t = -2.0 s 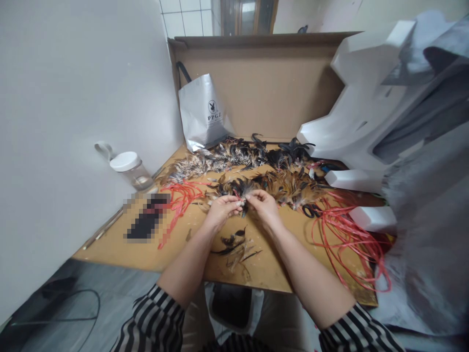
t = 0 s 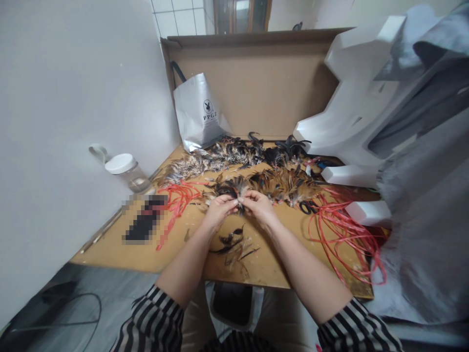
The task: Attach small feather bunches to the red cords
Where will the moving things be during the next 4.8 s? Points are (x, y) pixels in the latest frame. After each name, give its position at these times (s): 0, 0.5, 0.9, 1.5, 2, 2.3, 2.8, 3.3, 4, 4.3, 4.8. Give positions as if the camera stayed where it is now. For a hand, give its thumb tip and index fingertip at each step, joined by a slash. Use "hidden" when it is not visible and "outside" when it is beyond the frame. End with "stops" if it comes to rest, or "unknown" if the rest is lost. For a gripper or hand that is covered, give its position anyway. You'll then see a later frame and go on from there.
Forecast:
brown and black feather bunch: (239, 191) (238, 189) (239, 189) (238, 189) (237, 191) (238, 189) (241, 191) (237, 189) (236, 188) (240, 188) (297, 171)
left hand: (238, 202)/(237, 201) (237, 200)/(235, 199) (236, 199)/(236, 197) (235, 199)/(235, 198) (236, 200)/(235, 200) (238, 201)/(236, 198) (241, 205)/(237, 200) (237, 201)/(231, 195) (239, 202)/(232, 196) (241, 203)/(233, 192) (230, 194)/(227, 188)
right hand: (240, 198)/(244, 198) (240, 198)/(243, 198) (241, 196)/(245, 196) (241, 197)/(244, 197) (238, 200)/(241, 199) (240, 198)/(242, 197) (242, 198)/(246, 200) (242, 196)/(243, 196) (240, 198)/(241, 198) (242, 196)/(245, 200) (298, 179)/(305, 186)

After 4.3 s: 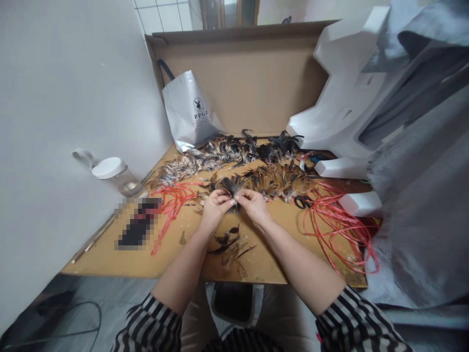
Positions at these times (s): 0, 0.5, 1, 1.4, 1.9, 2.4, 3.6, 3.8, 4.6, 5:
brown and black feather bunch: (233, 187) (289, 167) (284, 183) (278, 184) (276, 184) hidden hidden hidden hidden hidden
left hand: (235, 201)/(227, 191) (224, 193)/(221, 187) (226, 194)/(223, 189) (227, 195)/(224, 189) (225, 194)/(221, 188) (226, 194)/(223, 189) (215, 191)/(215, 187) (215, 191)/(215, 188) (227, 197)/(231, 197) (231, 201)/(232, 202)
right hand: (236, 195)/(239, 198) (290, 175)/(298, 181) (285, 189)/(290, 196) (280, 198)/(281, 202) (285, 191)/(286, 189) (266, 186)/(265, 185) (250, 196)/(249, 199) (241, 207)/(244, 209) (239, 195)/(240, 197) (232, 198)/(232, 198)

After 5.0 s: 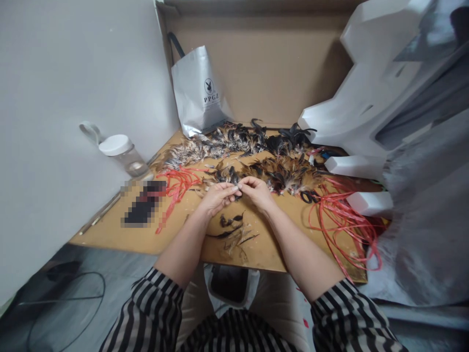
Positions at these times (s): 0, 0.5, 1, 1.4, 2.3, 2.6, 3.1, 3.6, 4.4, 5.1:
dark feather bunch with pale quills: (236, 182) (236, 182) (230, 176) (231, 177) (239, 186) (240, 187) (234, 179) (235, 182) (234, 182) (195, 168)
left hand: (238, 189)/(238, 190) (240, 192)/(238, 192) (230, 183)/(228, 184) (233, 186)/(231, 187) (238, 193)/(234, 192) (241, 196)/(236, 194) (234, 187)/(232, 184) (235, 191)/(239, 190) (235, 192)/(236, 191) (202, 177)/(201, 177)
right hand: (239, 185)/(239, 186) (239, 184)/(240, 185) (240, 193)/(239, 193) (243, 197)/(241, 197) (247, 194)/(247, 194) (245, 194)/(246, 193) (238, 182)/(241, 186) (239, 186)/(246, 190) (236, 184)/(239, 189) (228, 194)/(233, 198)

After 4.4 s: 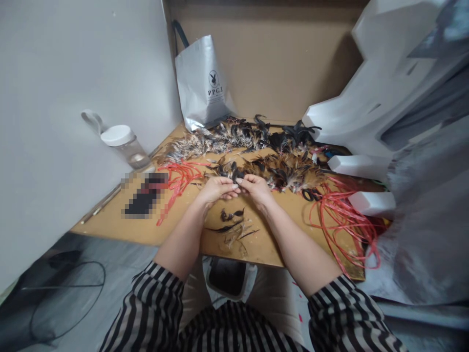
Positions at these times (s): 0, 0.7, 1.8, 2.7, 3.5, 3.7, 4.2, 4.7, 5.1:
dark feather bunch with pale quills: (237, 177) (198, 161) (223, 175) (225, 174) (219, 171) (221, 173) (227, 174) stops
left hand: (238, 186)/(238, 186) (205, 171)/(203, 171) (222, 184)/(224, 184) (224, 184)/(224, 184) (220, 182)/(217, 180) (222, 183)/(220, 182) (225, 183)/(225, 183) (229, 187)/(228, 187) (226, 184)/(226, 185)
right hand: (238, 179)/(241, 184) (229, 189)/(235, 193) (236, 185)/(240, 183) (242, 176)/(244, 174) (243, 196)/(242, 196) (233, 191)/(234, 188) (232, 181)/(236, 186) (232, 182)/(237, 187) (236, 180)/(242, 185)

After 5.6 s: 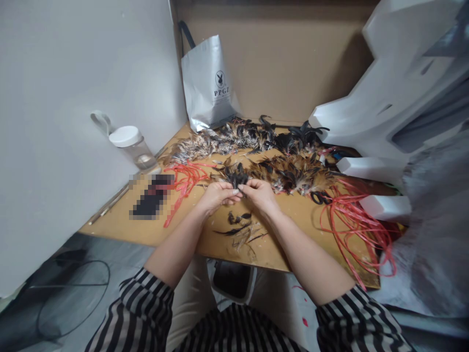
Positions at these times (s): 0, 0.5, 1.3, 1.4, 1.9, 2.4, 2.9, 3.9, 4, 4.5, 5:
dark feather bunch with pale quills: (238, 178) (237, 177) (237, 177) (237, 177) (220, 168) (208, 164) (202, 164) (227, 172) stops
left hand: (239, 192)/(238, 192) (236, 189)/(234, 190) (240, 193)/(239, 194) (239, 192)/(237, 193) (225, 178)/(223, 181) (215, 173)/(214, 175) (210, 171)/(208, 174) (227, 182)/(225, 183) stops
right hand: (239, 185)/(245, 192) (238, 185)/(244, 191) (238, 186)/(241, 189) (239, 185)/(241, 188) (235, 205)/(232, 201) (240, 208)/(242, 211) (227, 194)/(227, 195) (232, 178)/(235, 180) (233, 177)/(235, 180) (230, 178)/(232, 183) (238, 174)/(241, 175)

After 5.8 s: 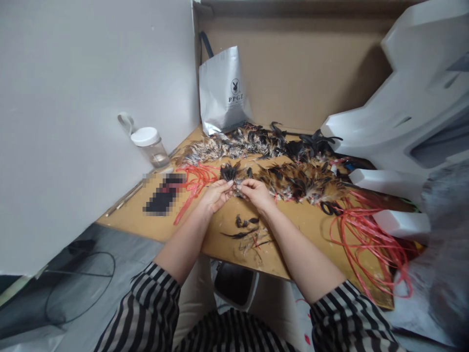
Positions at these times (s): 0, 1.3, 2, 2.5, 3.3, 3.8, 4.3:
right hand: (237, 186)/(240, 188) (239, 197)/(241, 200) (240, 185)/(245, 187) stops

